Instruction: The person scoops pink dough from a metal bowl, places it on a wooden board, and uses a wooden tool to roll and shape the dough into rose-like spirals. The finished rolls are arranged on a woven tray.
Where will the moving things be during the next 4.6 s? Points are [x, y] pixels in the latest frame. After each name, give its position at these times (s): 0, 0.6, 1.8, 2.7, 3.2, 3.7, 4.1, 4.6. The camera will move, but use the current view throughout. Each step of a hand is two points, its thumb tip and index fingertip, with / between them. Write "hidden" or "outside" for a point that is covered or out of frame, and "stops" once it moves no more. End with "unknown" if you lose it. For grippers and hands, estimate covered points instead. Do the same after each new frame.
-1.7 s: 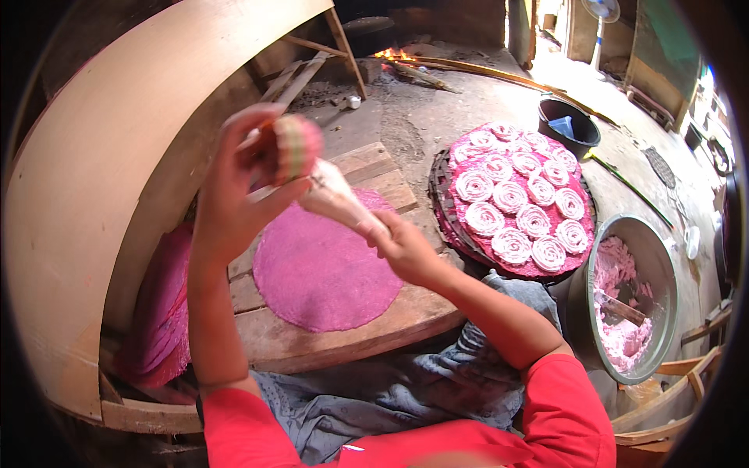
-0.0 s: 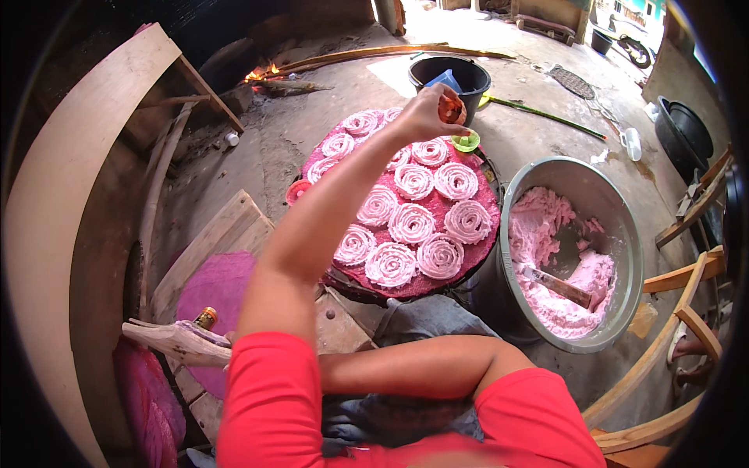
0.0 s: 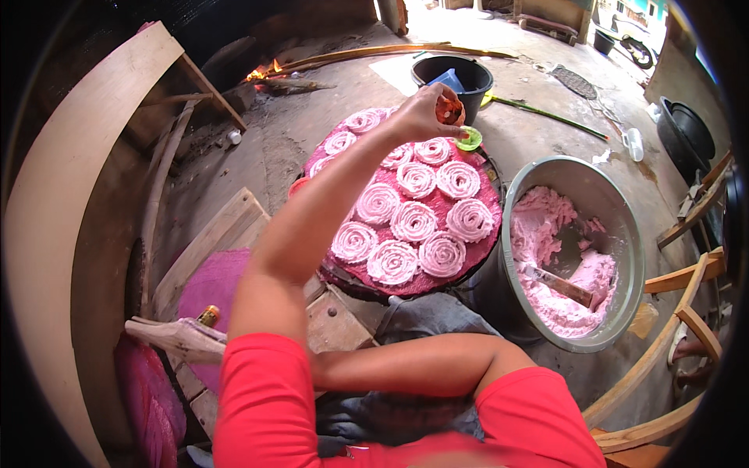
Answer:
wooden press plunger with white piston: [179, 339] [151, 352] [186, 337] [207, 209] [203, 210] [148, 269] [138, 290] [142, 281]
round woven bamboo tray: hidden [125, 293] [125, 293] [115, 303] [135, 284] [198, 175] [367, 184] [383, 193]
small brown fluted cup: [448, 109] [358, 272] [355, 274] [355, 274] [355, 274] [355, 274] hidden hidden
small red fluted cup: [298, 187] [298, 187] [317, 142] [300, 159] [300, 159] [300, 159] hidden hidden
left hand: [466, 141]/[451, 106] [361, 297]/[378, 242] [328, 155]/[311, 129] [108, 288]/[111, 288] [144, 284]/[148, 277] [204, 264]/[213, 248] [330, 261]/[337, 251] [340, 254]/[349, 248]
right hand: [234, 366]/[228, 341] [232, 379]/[238, 356] [244, 373]/[236, 346] [244, 254]/[255, 251] [241, 261]/[252, 246] [206, 336]/[207, 304] [205, 361]/[202, 316] [210, 351]/[205, 308]

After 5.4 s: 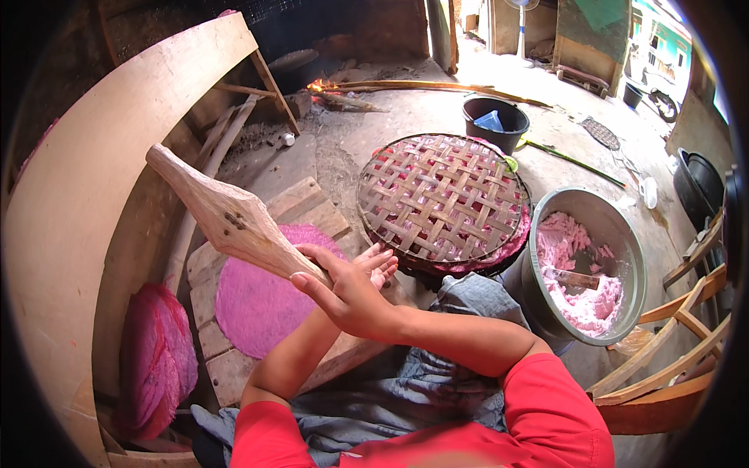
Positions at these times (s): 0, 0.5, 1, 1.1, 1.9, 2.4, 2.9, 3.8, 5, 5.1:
wooden press plunger with white piston: [231, 219] [231, 240] [240, 338] [245, 323] [258, 311] [258, 311] [258, 311] [245, 310] [350, 271] [374, 211]
wooden press base with orange barrel: hidden hidden [214, 355] [269, 348] [262, 325] [262, 325] [262, 325] [255, 324] [211, 327] [197, 309]
left hand: [378, 251]/[377, 243] [256, 293]/[240, 266] [270, 355]/[258, 332] [266, 346]/[259, 336] [408, 271]/[404, 264] [413, 262]/[414, 258] [305, 305]/[302, 292] [264, 362]/[255, 353] [240, 335]/[235, 326] [224, 317]/[221, 302]
right hand: [293, 280]/[298, 248] [294, 290]/[293, 267] [303, 347]/[306, 340] [335, 311]/[336, 294] [460, 244]/[459, 241] [459, 250]/[457, 249] [453, 261]/[451, 260] [292, 327]/[296, 300] [332, 120]/[337, 104] [444, 72]/[438, 80]

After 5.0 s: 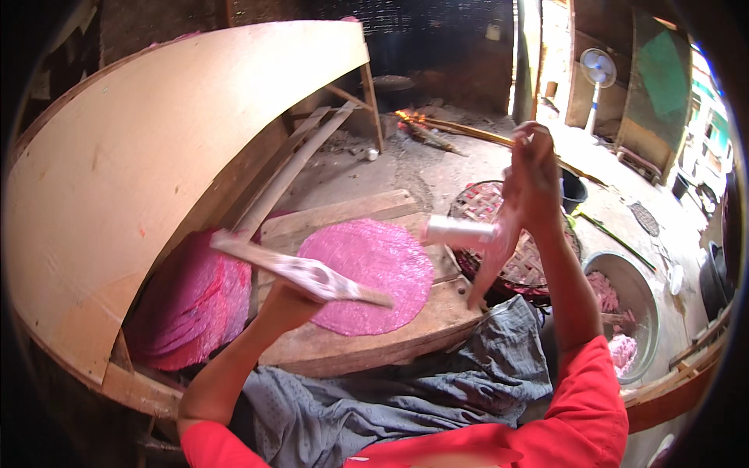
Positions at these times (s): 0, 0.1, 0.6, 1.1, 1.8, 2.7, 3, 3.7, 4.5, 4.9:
wooden press plunger with white piston: [497, 240] [507, 212] [323, 236] [325, 258] [323, 264] [267, 260] [261, 276] [278, 275] [268, 276] [302, 265]
wooden press base with orange barrel: [307, 278] [303, 256] [246, 193] [284, 208] [289, 234] [352, 243] [355, 237] [290, 212] [357, 250] [296, 220]
flat wooden spatula: [616, 318] [616, 318] [616, 318] [614, 327] hidden [441, 238] [388, 245] [353, 229] [408, 257] [597, 219]
left hand: [340, 292]/[337, 283] [336, 269]/[336, 256] [259, 194]/[265, 186] [314, 218]/[299, 201] [307, 237]/[298, 221] [367, 236]/[344, 232] [367, 236]/[343, 229] [310, 205]/[304, 198] [370, 251]/[342, 239] [313, 227]/[306, 215]
right hand: [510, 144]/[512, 136] [564, 138]/[559, 142] [564, 268]/[569, 266] [621, 318]/[622, 318] [589, 317]/[587, 318] [484, 239]/[479, 231] [410, 253]/[390, 234] [416, 271]/[402, 245] [413, 267]/[400, 249] [630, 256]/[626, 252]

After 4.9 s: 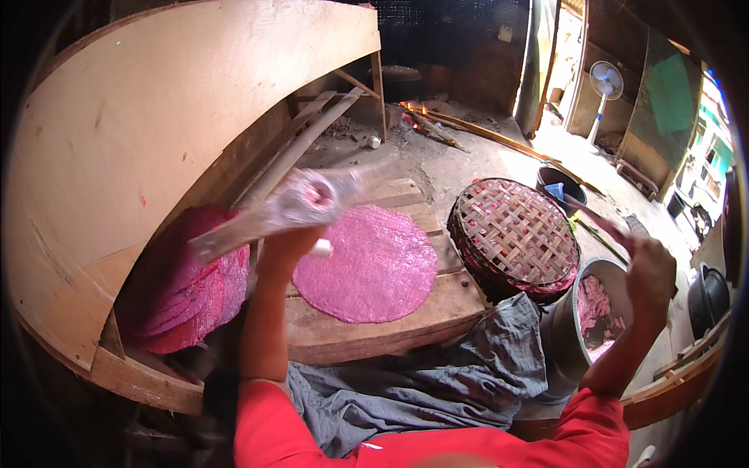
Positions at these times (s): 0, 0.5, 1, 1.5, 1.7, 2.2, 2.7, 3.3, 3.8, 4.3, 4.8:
wooden press plunger with white piston: [310, 247] [368, 277] [467, 244] [437, 244] [444, 254] [468, 198] [428, 194] [458, 227] [472, 228] [467, 214] [508, 163]
wooden press base with orange barrel: [308, 199] [255, 188] [330, 216] [382, 273] [394, 281] [391, 223] [378, 205] [402, 236] [418, 234] [403, 220] [442, 160]
flat wooden spatula: [603, 225] [605, 330] stops
grey patterned cloth: [415, 388] [415, 388] [415, 388] [415, 388] [415, 388] [415, 388] [387, 420] [409, 426] [410, 411] [380, 396] [380, 396]
round pink mesh mat: hidden hidden hidden hidden hidden hidden [399, 376] [399, 376] [399, 376] [410, 367] [410, 331]
left hand: [325, 208]/[320, 194] [278, 188]/[278, 199] [357, 223]/[350, 213] [406, 298]/[396, 287] [418, 310]/[414, 299] [285, 351]/[257, 343] [299, 381]/[275, 385] [338, 391]/[309, 399] [302, 371]/[294, 363] [400, 374]/[394, 375] [375, 319]/[372, 311]
right hand: [631, 262]/[628, 258] [573, 279]/[569, 276] [498, 245]/[444, 263] [442, 292]/[454, 227] [451, 292]/[448, 237] [493, 264]/[403, 251] [442, 225]/[395, 239] [473, 228]/[393, 229] [484, 228]/[409, 225] [472, 216]/[406, 221] [519, 208]/[441, 197]

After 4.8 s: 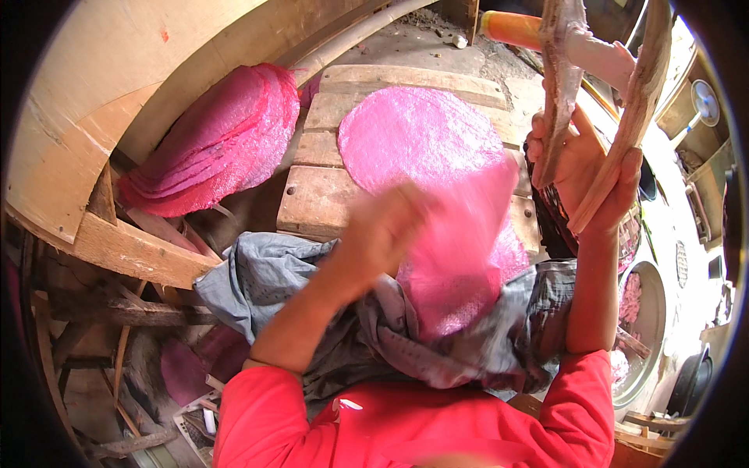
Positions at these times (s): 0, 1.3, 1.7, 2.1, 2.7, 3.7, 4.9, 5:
wooden press plunger with white piston: [638, 94] [576, 106] [581, 98] [551, 110] [451, 178] [377, 114] [402, 123] [404, 121]
wooden press base with orange barrel: [562, 53] [545, 96] [541, 87] [517, 103] [405, 242] [357, 155] [385, 161] [392, 159]
round pink mesh mat: [462, 246] [212, 125] [201, 129] stops
left hand: [424, 217]/[423, 206] [148, 120]/[135, 122] [382, 139]/[373, 105] [416, 200]/[397, 171] [279, 113]/[366, 64] [256, 100]/[274, 78] [268, 107]/[280, 92] [271, 106]/[279, 92]
right hand: [639, 152]/[546, 98] [572, 140]/[544, 131] [574, 138]/[537, 126] [551, 152]/[518, 149] [507, 205]/[418, 290] [419, 116]/[428, 159] [425, 144]/[394, 169] [401, 167]/[393, 187]

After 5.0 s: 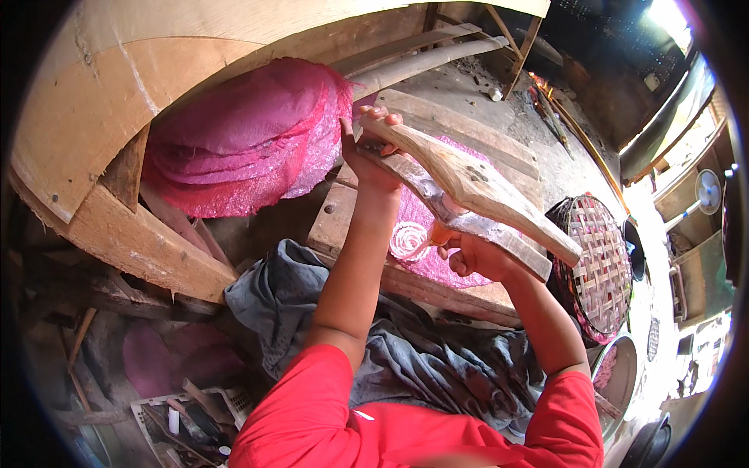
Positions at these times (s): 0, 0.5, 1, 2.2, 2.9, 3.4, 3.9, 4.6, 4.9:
wooden press plunger with white piston: [470, 179] [473, 180] [498, 201] [512, 221] [507, 219] [524, 211] [534, 210] [530, 208] [521, 231]
wooden press base with orange barrel: [451, 213] [441, 204] [474, 225] [486, 239] [472, 237] [504, 226] [517, 227] [512, 225] [506, 249]
left hand: [335, 117]/[356, 106] [321, 94]/[353, 92] [382, 125]/[421, 124] [398, 125]/[422, 134] [382, 100]/[391, 114] [414, 102]/[460, 119] [437, 127]/[471, 139] [429, 118]/[459, 129] [426, 144]/[454, 157]
right hand: [455, 222]/[437, 237] [502, 186]/[465, 209] [531, 214]/[518, 268] [553, 219]/[509, 250] [496, 230]/[462, 232] [563, 228]/[527, 271] [571, 232]/[554, 274] [564, 225]/[561, 270] [558, 245]/[556, 290]

